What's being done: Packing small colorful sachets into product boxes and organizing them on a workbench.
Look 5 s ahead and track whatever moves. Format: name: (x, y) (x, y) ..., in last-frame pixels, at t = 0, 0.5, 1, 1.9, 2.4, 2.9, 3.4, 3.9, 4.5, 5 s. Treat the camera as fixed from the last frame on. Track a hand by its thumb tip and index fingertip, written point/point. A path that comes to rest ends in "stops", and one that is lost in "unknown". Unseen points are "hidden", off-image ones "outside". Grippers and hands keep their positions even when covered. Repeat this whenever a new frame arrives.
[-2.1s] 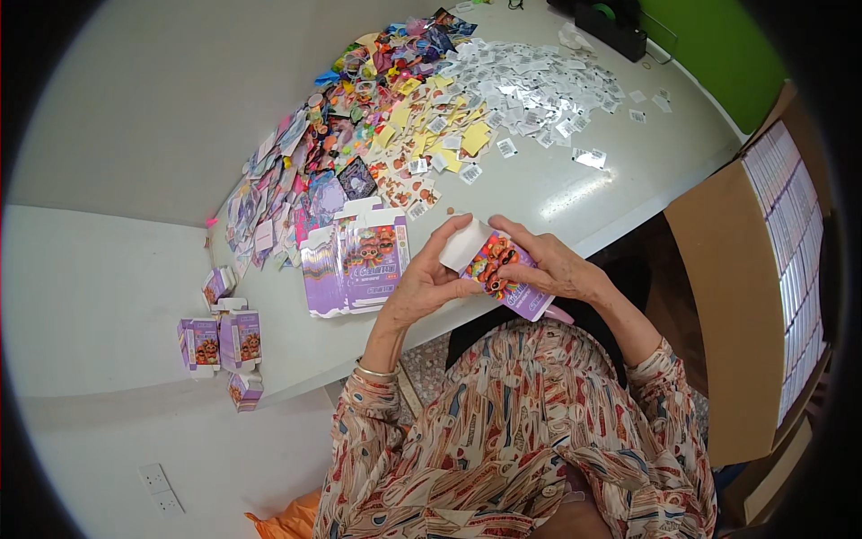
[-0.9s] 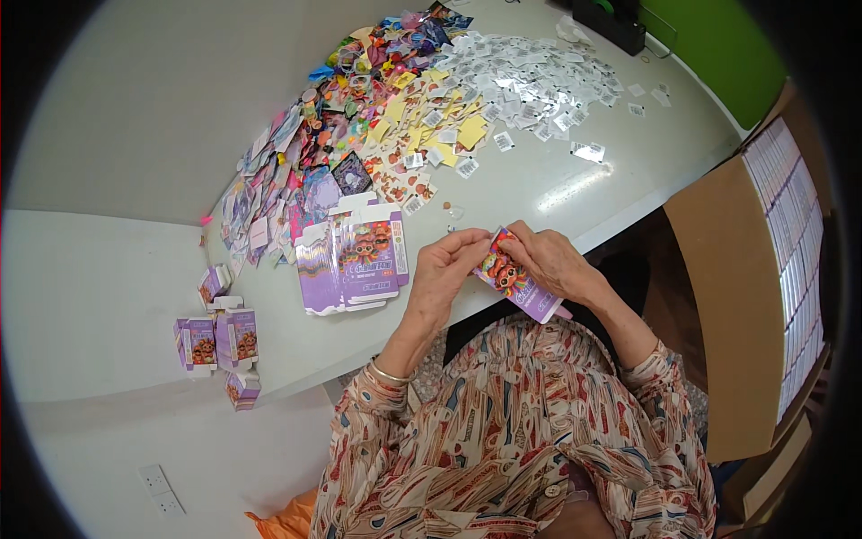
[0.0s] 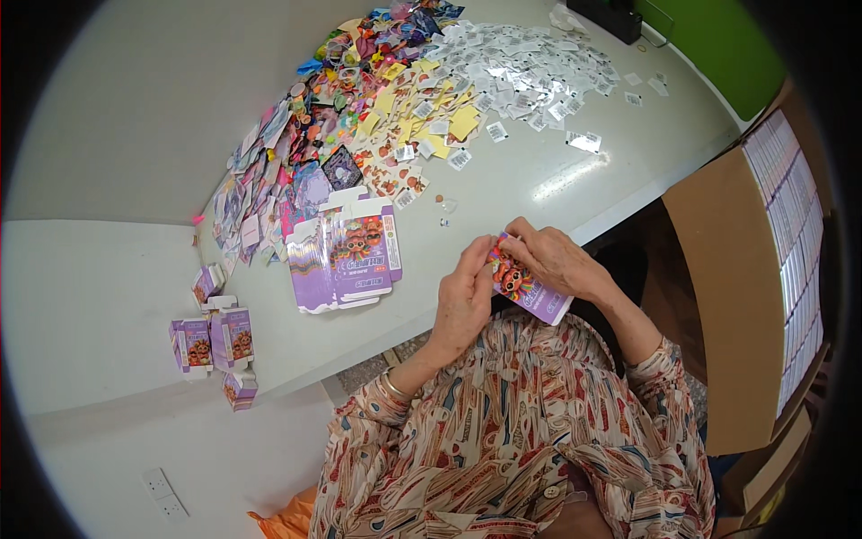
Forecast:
purple cartoon product box: (529, 280) (530, 217) (532, 192) (534, 195) (502, 205) (525, 206) (526, 204) (514, 203) (518, 201) (500, 208)
left hand: (489, 264)/(489, 237) (496, 226)/(501, 214) (422, 186)/(411, 183) (397, 196)/(396, 191) (420, 173)/(430, 166) (416, 183)/(415, 170) (415, 195)/(416, 177) (435, 162)/(429, 156) (456, 163)/(447, 156) (473, 201)/(472, 194)
right hand: (506, 246)/(518, 237) (504, 259)/(522, 184) (520, 230)/(549, 166) (524, 231)/(551, 169) (505, 242)/(529, 191) (519, 248)/(543, 200) (522, 242)/(549, 195) (514, 242)/(540, 200) (516, 240)/(543, 198) (505, 244)/(526, 200)

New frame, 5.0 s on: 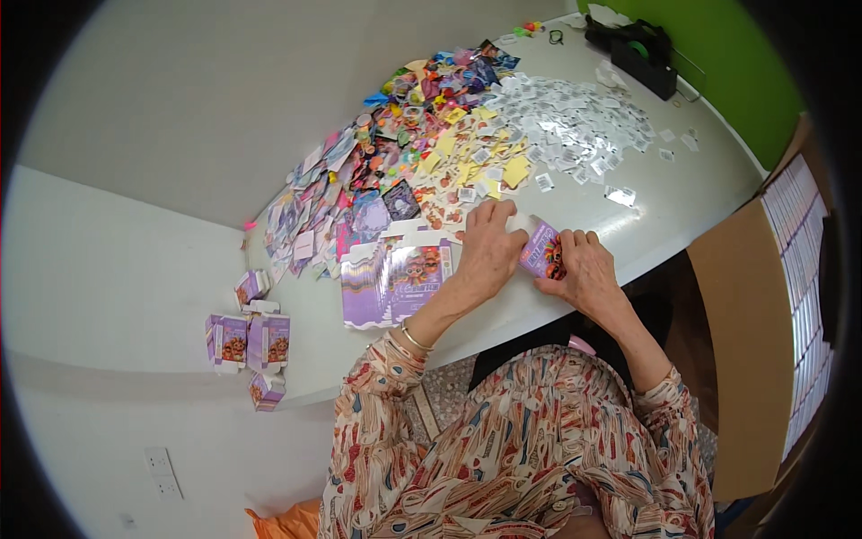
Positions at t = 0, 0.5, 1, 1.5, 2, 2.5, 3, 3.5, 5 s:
purple cartoon product box: (543, 251) (541, 244) (529, 235) (535, 251) (571, 218) stops
purple cartoon product box: (418, 274) (418, 274) (418, 274) (418, 274) (419, 281) (423, 287) (446, 270) (482, 258) (537, 296)
dark patterned card: (400, 201) (408, 197) (451, 186) (525, 223) (546, 201) (546, 201) hidden hidden hidden
left hand: (519, 243)/(519, 236) (413, 206)/(398, 175) (424, 166)/(421, 168) (515, 231)/(514, 226) (431, 281)/(425, 251) (434, 279)/(424, 257) (450, 242)/(441, 249) (470, 238)/(464, 229) (509, 292)/(514, 252)
right hand: (543, 285)/(566, 246) (540, 279)/(564, 239) (528, 272)/(551, 232) (536, 282)/(555, 240) (510, 280)/(530, 231) (433, 334)/(456, 281) (437, 297)/(473, 247) (473, 289)/(500, 252) (519, 314)/(517, 281)

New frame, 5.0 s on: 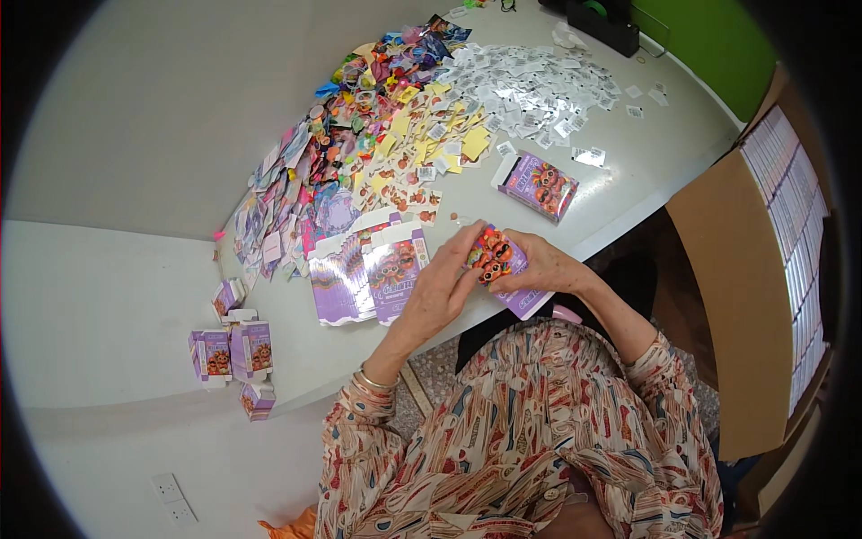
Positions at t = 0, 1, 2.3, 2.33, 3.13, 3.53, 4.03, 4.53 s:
purple cartoon product box: (509, 271) (521, 283) (512, 245) (514, 244) (507, 235) (509, 236) (518, 242) (526, 236)
small cartoon sticker: hidden hidden (426, 182) (426, 182) (445, 200) (472, 219) hidden hidden
left hand: (480, 270)/(481, 227) (478, 267)/(483, 250) (421, 174)/(413, 164) (424, 176)/(416, 163) (441, 186)/(441, 191) (469, 204)/(470, 201) (492, 151)/(489, 144) (482, 133)/(473, 130)
right hand: (494, 291)/(489, 257) (505, 291)/(500, 256) (515, 280)/(538, 233) (515, 281)/(538, 235) (506, 268)/(535, 229) (505, 270)/(534, 229) (513, 276)/(541, 236) (519, 271)/(550, 231)

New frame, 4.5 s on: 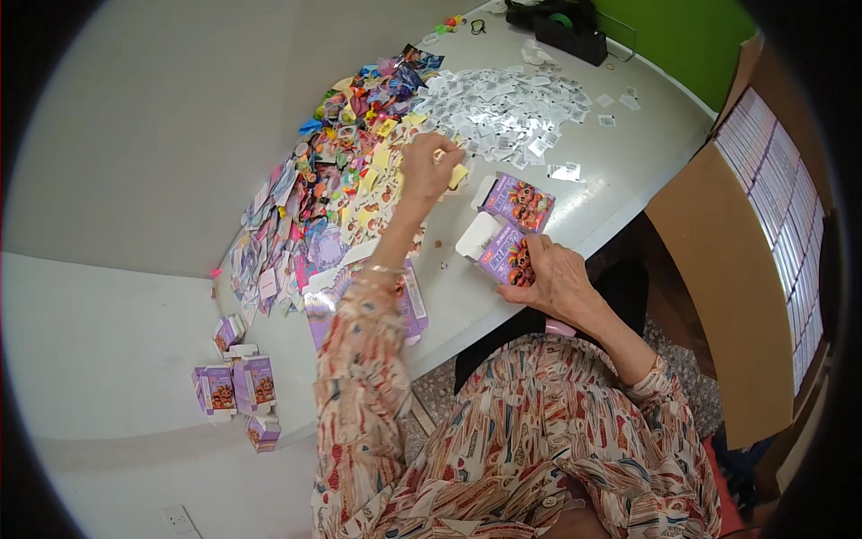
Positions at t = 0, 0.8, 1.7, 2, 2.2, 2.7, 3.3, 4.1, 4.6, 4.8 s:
purple cartoon product box: (508, 257) (486, 252) (482, 254) (481, 254) (480, 255) (472, 262) (485, 247) stops
blue picture card: hidden hidden (316, 215) (312, 220) (304, 213) (433, 256) hidden hidden hidden hidden
black ring trinket: hidden hidden hidden hidden hidden hidden hidden (361, 131) (381, 196) (377, 206)
left hand: (460, 160)/(451, 158) (311, 225)/(309, 225) (296, 208)/(294, 211) (295, 215)/(293, 215) (283, 211)/(283, 211) (415, 239)/(415, 231) (384, 171)/(387, 171) (374, 139)/(363, 136) (389, 181)/(386, 174) (380, 192)/(376, 187)
right hand: (505, 292)/(533, 249) (487, 281)/(503, 238) (485, 284)/(504, 240) unknown

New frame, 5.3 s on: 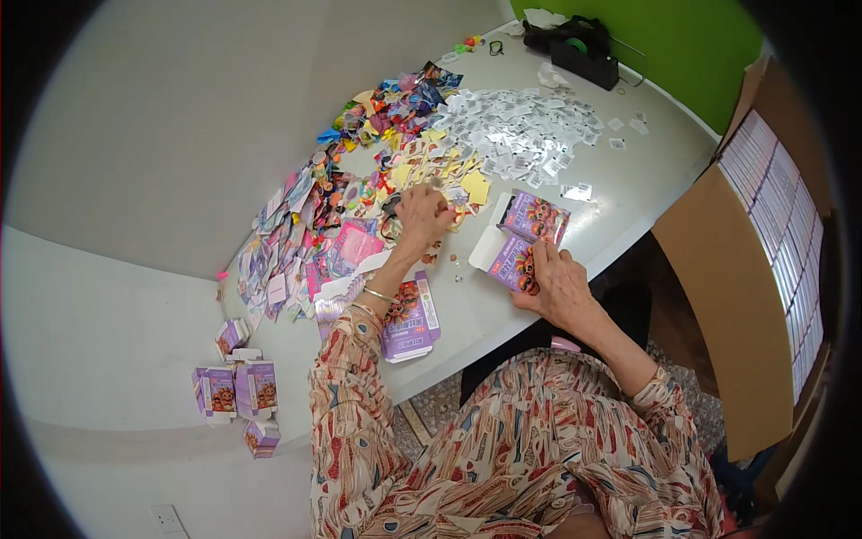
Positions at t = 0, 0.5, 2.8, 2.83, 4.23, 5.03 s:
red toy sword: (454, 212) (458, 230) hidden hidden hidden (484, 235)
left hand: (452, 219)/(442, 208) (455, 241)/(452, 228) (483, 241)/(479, 234) (481, 240)/(478, 233) (469, 256)/(473, 244) (501, 273)/(506, 256)
right hand: (520, 299)/(539, 252) (504, 297)/(527, 255) (510, 293)/(533, 244) (510, 293)/(534, 243) (502, 297)/(524, 228) (510, 299)/(523, 239)

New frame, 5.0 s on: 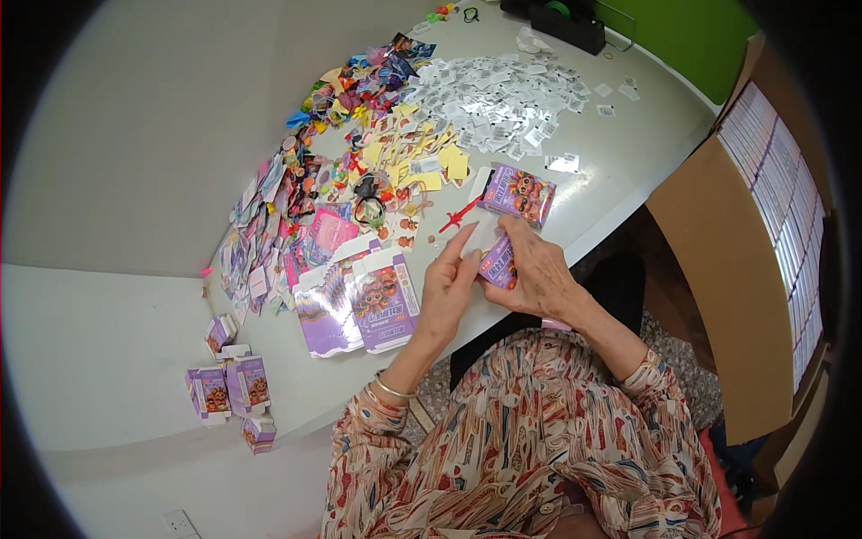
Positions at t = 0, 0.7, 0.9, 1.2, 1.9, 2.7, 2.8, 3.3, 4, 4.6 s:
purple cartoon product box: (519, 194) (519, 194) (519, 194) (519, 194) (516, 190) (528, 195) (526, 198) (514, 213) (504, 216) (470, 229)
purple cartoon product box: (500, 260) (496, 269) (498, 271) (505, 276) (602, 150) stops
dark patterned card: hidden hidden hidden hidden hidden (510, 186) (506, 189) (494, 208) (485, 206) hidden
red toy sword: (459, 214) (459, 214) (459, 214) (459, 214) (459, 214) (455, 197) (465, 199) (458, 213) (482, 194) (425, 243)
left hand: (481, 255)/(486, 235) (478, 262)/(480, 245) (480, 280)/(483, 254) (492, 283)/(494, 253) (498, 260)/(490, 238) (449, 226)/(445, 219) (455, 229)/(450, 226) (432, 229)/(430, 231) (382, 219)/(379, 218) (410, 248)/(400, 244)
right hand: (492, 282)/(504, 217) (492, 295)/(501, 227) (492, 293)/(498, 226) (502, 289)/(499, 234) (508, 214)/(522, 160) (523, 224)/(538, 169) (520, 228)/(534, 172) (513, 240)/(522, 183) (498, 239)/(526, 174) (478, 260)/(482, 207)

